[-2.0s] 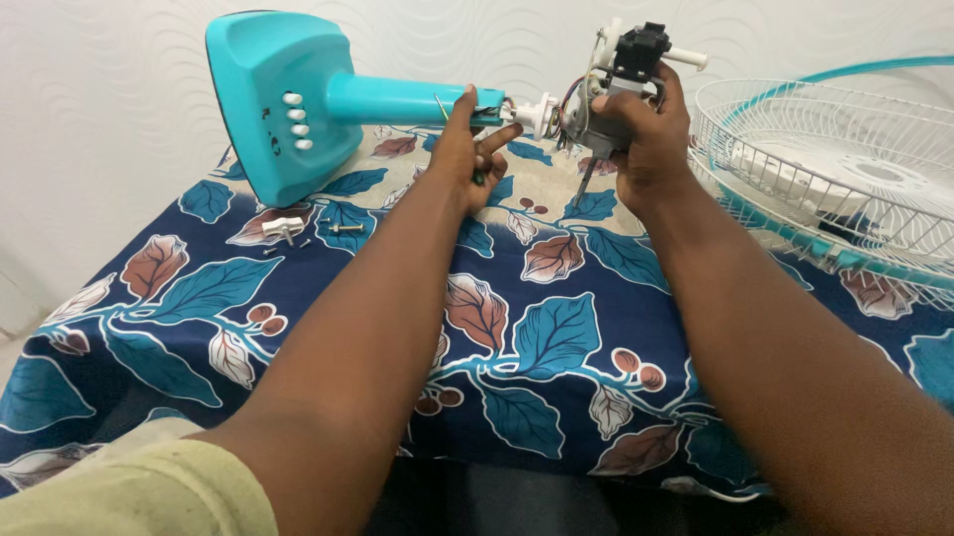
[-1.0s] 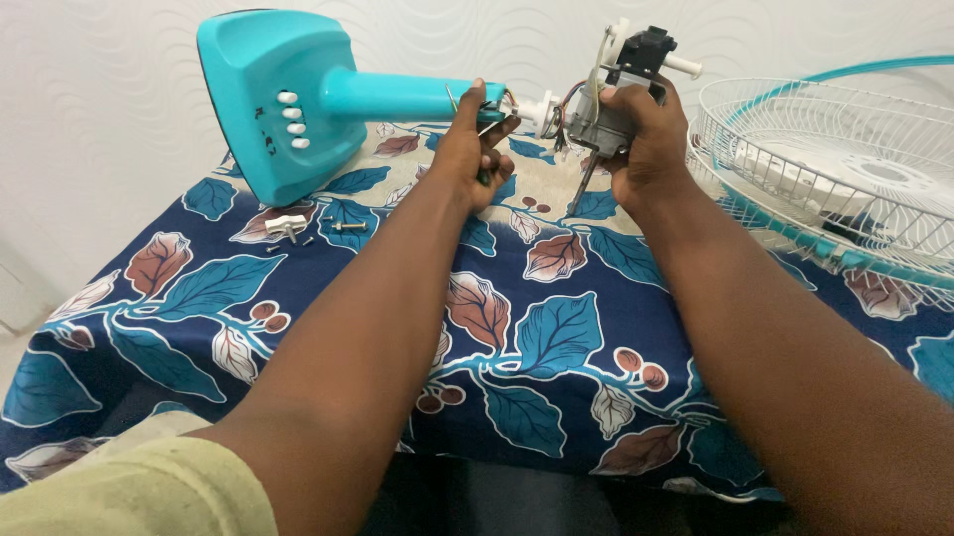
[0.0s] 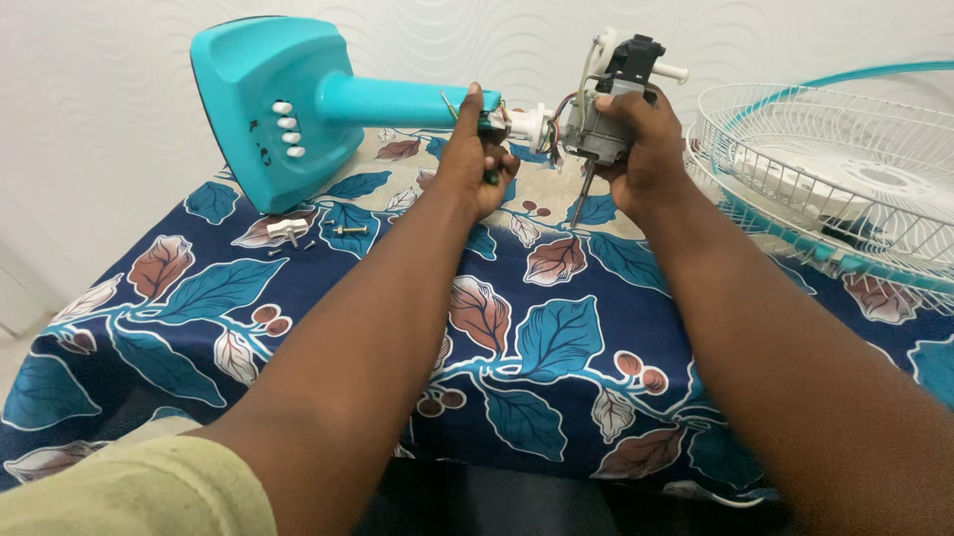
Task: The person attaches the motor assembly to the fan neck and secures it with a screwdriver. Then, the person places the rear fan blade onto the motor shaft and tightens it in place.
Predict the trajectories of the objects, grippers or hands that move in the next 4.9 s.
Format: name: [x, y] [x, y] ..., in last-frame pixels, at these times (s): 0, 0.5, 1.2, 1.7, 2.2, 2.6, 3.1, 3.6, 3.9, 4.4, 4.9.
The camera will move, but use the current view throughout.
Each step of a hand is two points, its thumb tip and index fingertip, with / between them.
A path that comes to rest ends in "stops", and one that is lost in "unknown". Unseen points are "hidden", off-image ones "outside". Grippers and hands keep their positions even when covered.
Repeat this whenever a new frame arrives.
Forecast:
grey fan motor assembly with white joint: [605, 116] [604, 117] [591, 143] [588, 152] [594, 150] [592, 151] [590, 142] [588, 149] [586, 155] [578, 155] [558, 152]
left hand: [472, 84]/[495, 120] [478, 92]/[497, 122] [488, 106]/[494, 134] [517, 113]/[507, 145] [506, 123]/[508, 136] [489, 98]/[500, 130] [517, 120]/[509, 137] [501, 124]/[502, 135] [507, 143]/[503, 150] [506, 142]/[503, 148] [502, 129]/[501, 143]
right hand: [609, 101]/[607, 87] [606, 101]/[600, 91] [597, 101]/[594, 119] [595, 107]/[589, 128] [605, 106]/[603, 126] [604, 101]/[596, 121] [603, 92]/[598, 114] [592, 104]/[593, 126] [586, 114]/[595, 149] [553, 144]/[582, 107] [525, 174]/[545, 118]

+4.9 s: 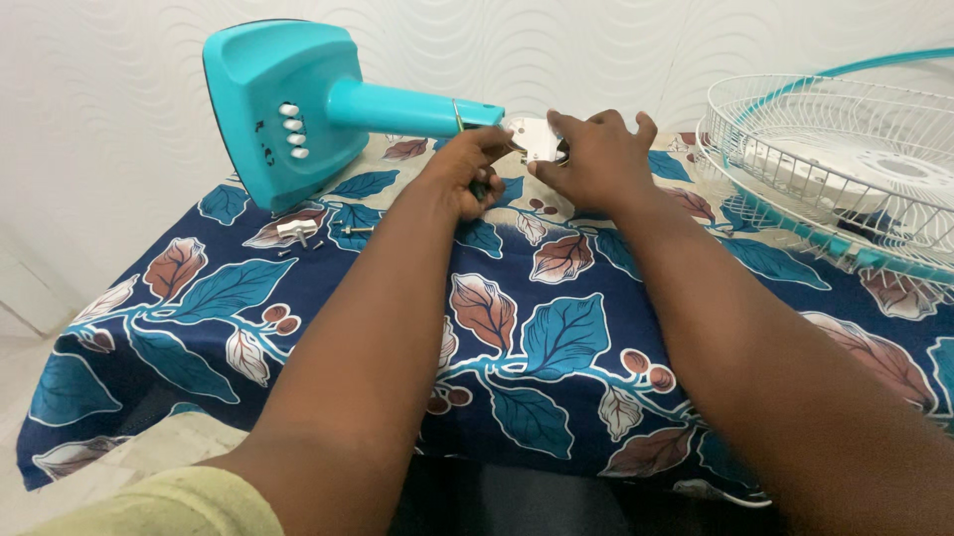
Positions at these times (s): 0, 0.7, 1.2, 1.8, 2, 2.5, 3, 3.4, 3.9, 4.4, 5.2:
teal fan base and neck: [320, 107] [330, 111] [331, 109] [347, 101] [349, 97] [350, 102] [354, 98] [350, 88] [354, 95] [360, 105] [355, 106]
grey fan motor assembly with white joint: [563, 149] [561, 150] [562, 148] [564, 147] [565, 143] [562, 148] [563, 149] [564, 147] [586, 152] [608, 157] [608, 153]
green-handled screwdriver: [471, 159] [472, 167] [472, 164] [481, 160] [483, 161] [480, 163] [481, 162] [482, 155] [479, 155] [470, 143] [480, 218]
long metal bolt: [358, 229] [358, 229] [358, 229] [358, 229] [358, 229] [358, 229] [358, 229] [358, 229] [358, 229] [358, 229] [448, 168]
left hand: [507, 127]/[506, 141] [498, 110]/[504, 138] [499, 112]/[504, 138] [521, 119]/[519, 143] [527, 119]/[528, 143] [512, 113]/[519, 140] [514, 110]/[517, 145] [520, 109]/[526, 139] [514, 113]/[524, 142] [490, 172]/[488, 182] [360, 223]/[346, 203]
right hand: [531, 171]/[551, 115] [531, 165]/[551, 129] [532, 164]/[553, 131] [534, 162]/[547, 129] [533, 164]/[550, 116] [535, 171]/[551, 125] [534, 166]/[555, 141] [529, 162]/[559, 139] [523, 163]/[529, 115] [523, 162]/[524, 125] [519, 161]/[521, 125]

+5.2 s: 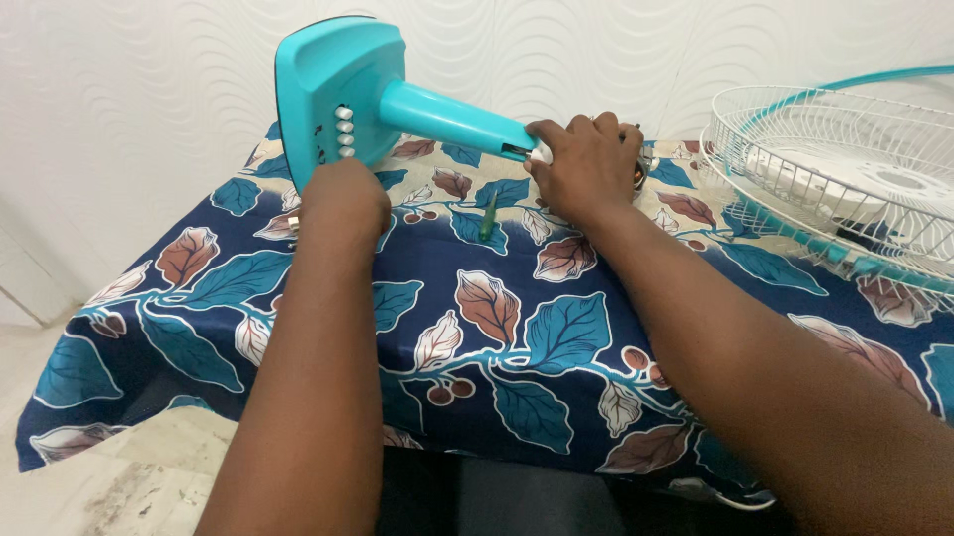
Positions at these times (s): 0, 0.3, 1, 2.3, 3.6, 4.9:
long metal bolt: [460, 170] [496, 147] [525, 151] [529, 144] [530, 148] [542, 134]
left hand: [371, 221]/[358, 201] [496, 160]/[486, 160] [524, 154]/[520, 146] [518, 130]/[522, 144] [514, 123]/[513, 168] [461, 149]/[453, 156]
right hand: [529, 165]/[533, 131] [530, 164]/[537, 122] [531, 155]/[551, 124] [541, 161]/[549, 125] [537, 156]/[542, 144] [550, 142]/[555, 133]

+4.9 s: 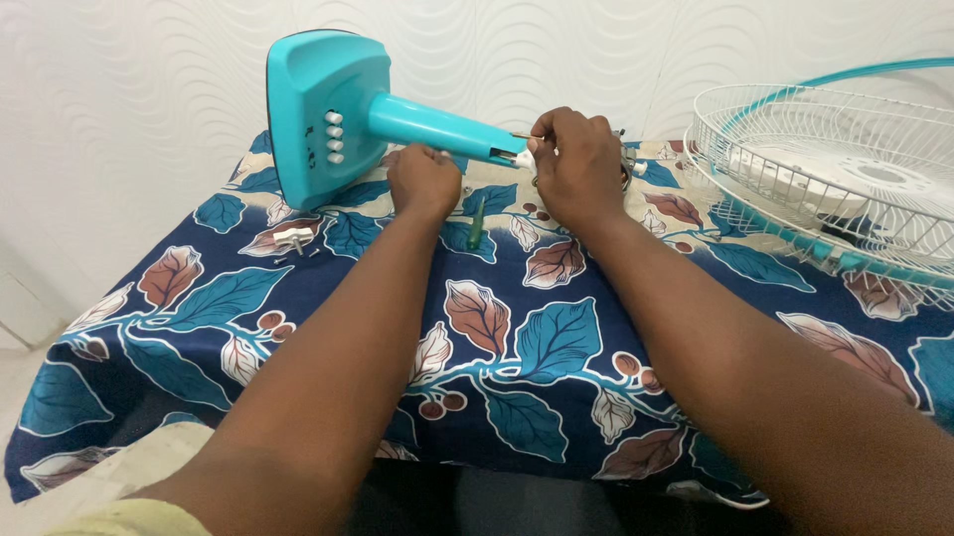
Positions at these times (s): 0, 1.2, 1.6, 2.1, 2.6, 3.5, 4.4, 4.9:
teal fan base and neck: [359, 116] [352, 101] [354, 91] [354, 92] [354, 88] [352, 82] [349, 95] [351, 98]
long metal bolt: [525, 137] [543, 124] [552, 116] [554, 112] [539, 118] [536, 119] hidden hidden
left hand: [446, 154]/[438, 161] [496, 117]/[486, 121] [501, 114]/[491, 116] [506, 109]/[490, 112] [524, 118]/[511, 118] [524, 120]/[522, 122] [462, 155]/[463, 167] [470, 180]/[462, 173]
right hand: [534, 145]/[538, 136] [549, 134]/[554, 124] [559, 120]/[571, 112] [558, 117]/[570, 109] [545, 130]/[545, 119] [530, 141]/[545, 111] [520, 172]/[519, 119] [519, 170]/[520, 123]

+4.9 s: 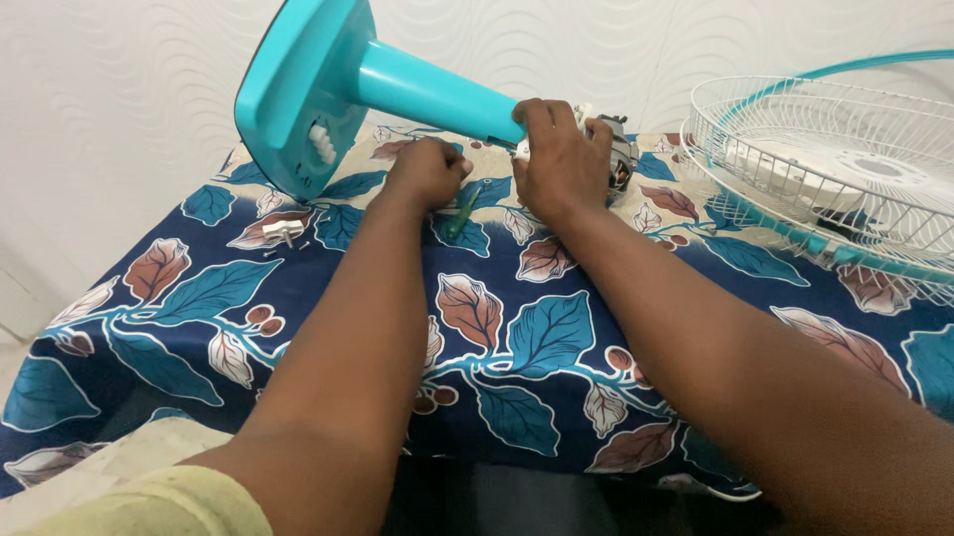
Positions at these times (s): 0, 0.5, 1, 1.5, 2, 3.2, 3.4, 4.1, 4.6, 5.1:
grey fan motor assembly with white joint: [613, 152] [614, 153] [614, 153] [614, 153] [613, 153] [589, 156] [589, 156] [589, 156] hidden hidden
green-handled screwdriver: [464, 213] [464, 213] [464, 213] [464, 213] [464, 213] [469, 224] [470, 225] [468, 208] [570, 90] [571, 90]
left hand: [467, 173]/[459, 166] [498, 151]/[492, 148] [504, 148]/[506, 144] [478, 95]/[502, 135] [492, 98]/[505, 127] [490, 101]/[500, 127] [490, 103]/[501, 138] [487, 107]/[501, 132] [496, 105]/[498, 120] [498, 105]/[501, 123]
right hand: [517, 163]/[519, 116] [516, 167]/[517, 118] [517, 168]/[519, 116] [515, 165]/[518, 116] [516, 167]/[517, 115] [474, 220]/[474, 203] [480, 242]/[472, 218] [479, 215]/[481, 194] [549, 82]/[562, 74] [552, 82]/[563, 70]

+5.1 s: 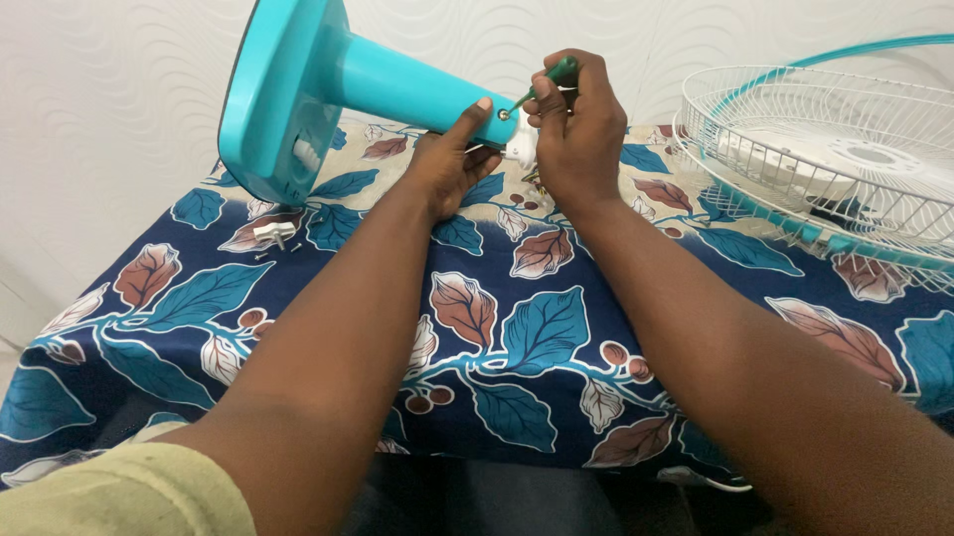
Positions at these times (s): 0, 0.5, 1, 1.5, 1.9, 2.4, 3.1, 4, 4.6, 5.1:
right hand: [537, 77]/[547, 64] [525, 80]/[544, 62] [531, 75]/[544, 32] [533, 84]/[544, 44] [527, 83]/[544, 30] [528, 83]/[550, 22] [525, 84]/[537, 30] [525, 87]/[548, 21] [530, 83]/[554, 27] [528, 84]/[545, 22]

